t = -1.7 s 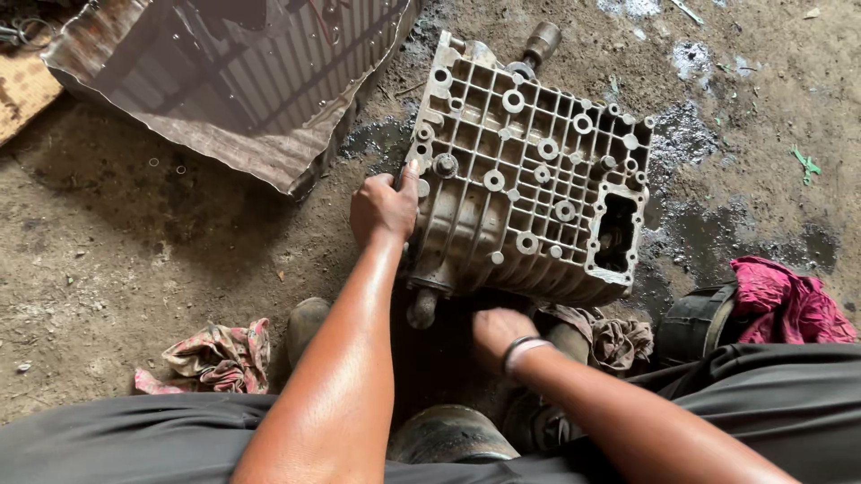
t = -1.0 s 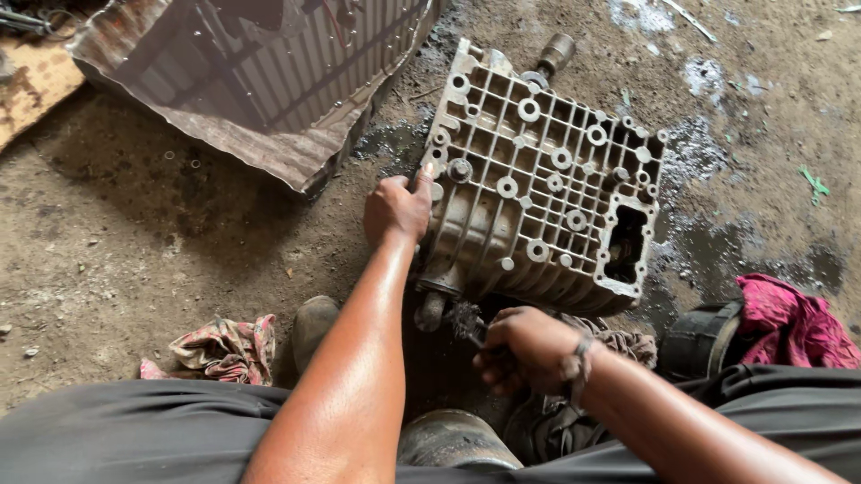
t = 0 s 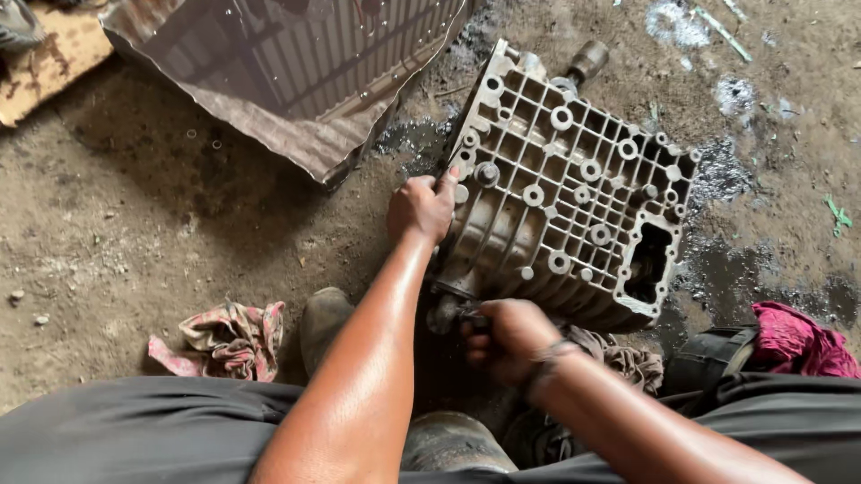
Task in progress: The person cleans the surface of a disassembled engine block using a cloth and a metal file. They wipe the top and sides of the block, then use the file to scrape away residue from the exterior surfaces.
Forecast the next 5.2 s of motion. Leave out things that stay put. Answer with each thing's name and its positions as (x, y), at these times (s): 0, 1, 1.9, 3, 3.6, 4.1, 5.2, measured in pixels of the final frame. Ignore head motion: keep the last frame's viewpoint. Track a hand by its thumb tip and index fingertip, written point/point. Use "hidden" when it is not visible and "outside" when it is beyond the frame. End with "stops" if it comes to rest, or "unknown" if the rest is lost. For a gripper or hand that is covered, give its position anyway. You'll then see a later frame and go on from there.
black-handled wire brush: (475, 320) (484, 337) (459, 336) (540, 340) (463, 309) (462, 306) (450, 315)
left hand: (455, 171)/(444, 203) (453, 167)/(438, 197) (449, 167)/(433, 196) (446, 168)/(431, 198) (443, 160)/(425, 197) (453, 156)/(423, 197) (451, 154)/(427, 195)
right hand: (485, 312)/(482, 318) (477, 327)/(474, 331) (469, 318)/(473, 326) (583, 336)/(561, 322) (476, 331)/(495, 316) (474, 334)/(491, 323) (459, 343)/(478, 335)

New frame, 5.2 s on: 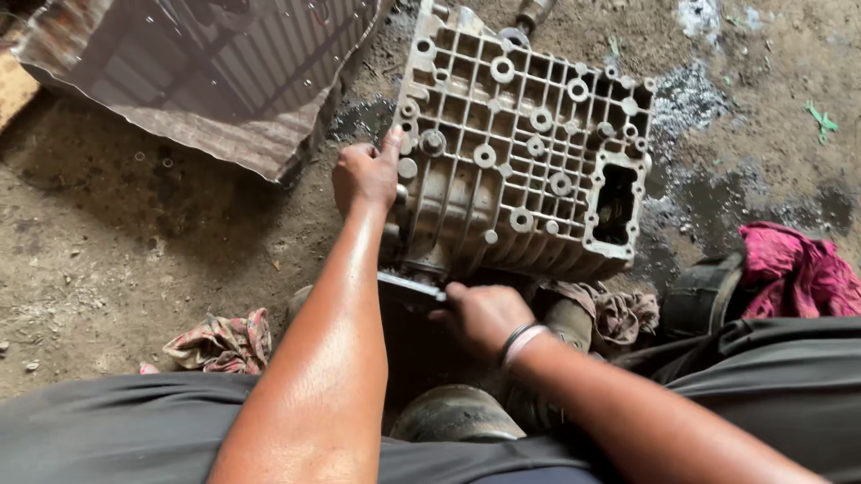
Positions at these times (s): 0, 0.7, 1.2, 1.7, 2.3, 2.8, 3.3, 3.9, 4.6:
black-handled wire brush: (428, 290) (534, 317) (437, 314) (447, 292) (447, 313) (447, 329) (452, 319) hidden hidden
left hand: (400, 129)/(385, 175) (400, 128)/(384, 170) (400, 131)/(390, 174) (396, 125)/(386, 168) (396, 127)/(383, 166) (395, 125)/(382, 168) (403, 126)/(392, 169) (392, 129)/(394, 148) (457, 158)/(462, 164)
right hand: (440, 316)/(460, 306) (525, 347)/(536, 341) (458, 311)/(467, 308) (471, 300)/(475, 297) (482, 312)/(489, 319) (448, 351)/(462, 356) (459, 368)/(464, 379) (535, 334)/(528, 326) (449, 205)/(447, 202)

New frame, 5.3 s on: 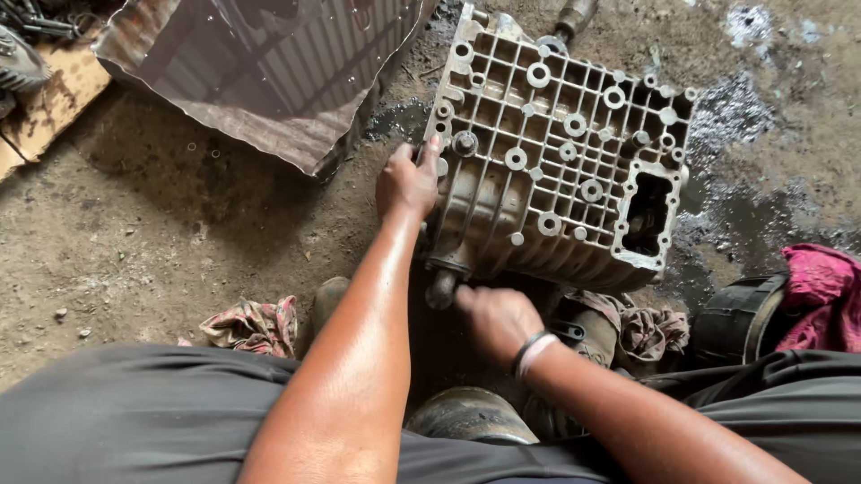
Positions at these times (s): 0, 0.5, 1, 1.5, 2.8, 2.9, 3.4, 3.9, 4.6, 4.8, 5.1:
right hand: (481, 310)/(476, 303) (489, 330)/(476, 314) (456, 318)/(448, 318) (459, 297)/(456, 314) (452, 296)/(455, 314) (450, 298)/(451, 312) (448, 303)/(450, 317) (452, 297)/(452, 314) (452, 298)/(455, 313) (454, 294)/(459, 304) (457, 290)/(461, 299)

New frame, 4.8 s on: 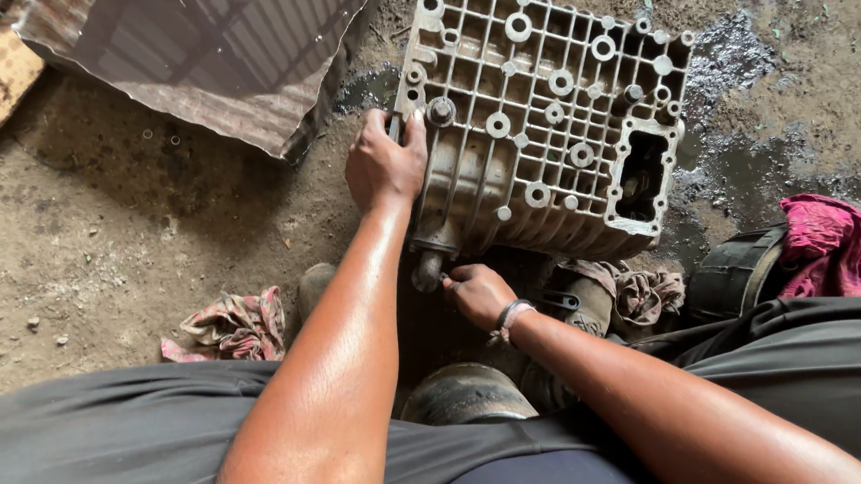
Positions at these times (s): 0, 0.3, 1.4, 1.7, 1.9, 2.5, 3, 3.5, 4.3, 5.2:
thin flat metal blade: (443, 277) (445, 274) (443, 275) (442, 278) (427, 280) (434, 284) hidden hidden (435, 246) hidden
right hand: (445, 278)/(451, 287) (447, 273)/(452, 282) (445, 276)/(449, 285) (443, 277)/(449, 282) (436, 285)/(442, 298) (435, 282)/(439, 302) (436, 302)/(441, 305) (445, 297)/(445, 294) (457, 274)/(464, 278) (481, 268)/(485, 271)

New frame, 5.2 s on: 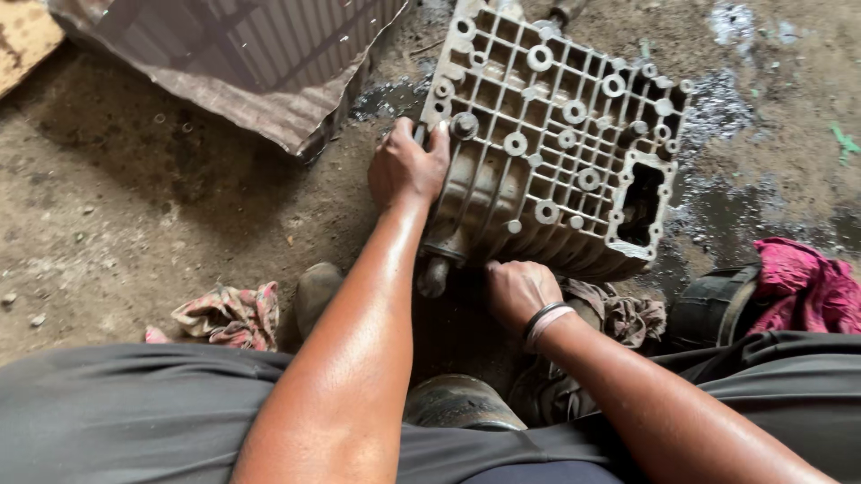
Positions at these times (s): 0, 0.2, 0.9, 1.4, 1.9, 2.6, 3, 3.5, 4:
ribbed metal engine block: (553, 144) (557, 145) (510, 177) (528, 186) (607, 115) (634, 72) (661, 77) (666, 50) (666, 50)
black-handled wire brush: (554, 311) (554, 311) (554, 311) (554, 311) (554, 311) (554, 311) (554, 311) (554, 311) (500, 319)
left hand: (442, 125)/(418, 135) (444, 126)/(419, 128) (453, 95)/(421, 96) (472, 86)/(447, 115) (458, 88)/(457, 139) (348, 66)/(353, 85) (722, 4)/outside (767, 29)/(739, 46) outside
right hand: (493, 279)/(497, 283) (486, 261)/(494, 261) (640, 199)/(644, 207) (648, 185)/(644, 199) (845, 38)/(837, 55) (587, 51)/(602, 22) outside outside (513, 320)/(515, 319)

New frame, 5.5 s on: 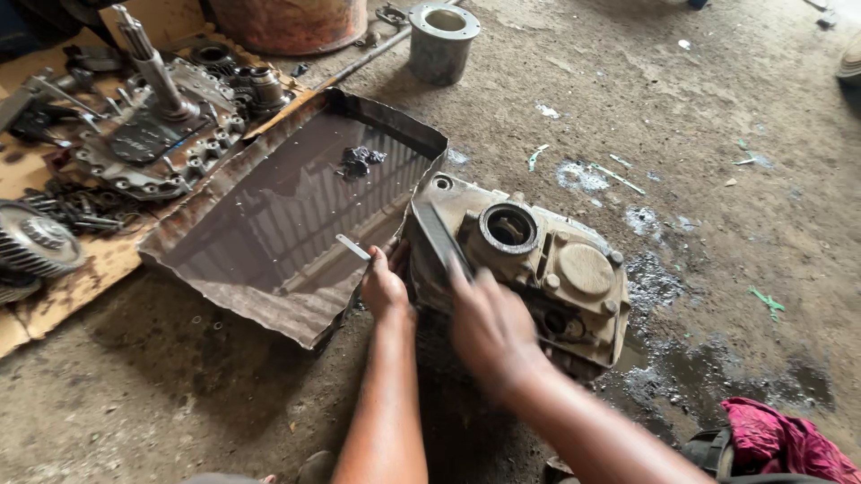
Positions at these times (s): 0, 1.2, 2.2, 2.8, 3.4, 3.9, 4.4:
black-handled wire brush: (448, 253) (490, 318) (433, 294) (430, 298) (454, 318) (431, 302) (419, 284)
thin flat metal blade: (359, 251) (348, 261) (341, 275) (359, 269) (361, 279) stops
left hand: (369, 249)/(395, 239) (360, 257)/(386, 245) (353, 266)/(383, 256) (372, 269)/(393, 280) (377, 279)/(391, 277) (373, 279)/(389, 278) (376, 276)/(395, 274)
right hand: (471, 306)/(456, 257) (514, 380)/(491, 321) (492, 346)/(449, 300) (495, 353)/(452, 304) (521, 371)/(477, 323) (501, 348)/(451, 304) (483, 332)/(437, 287)

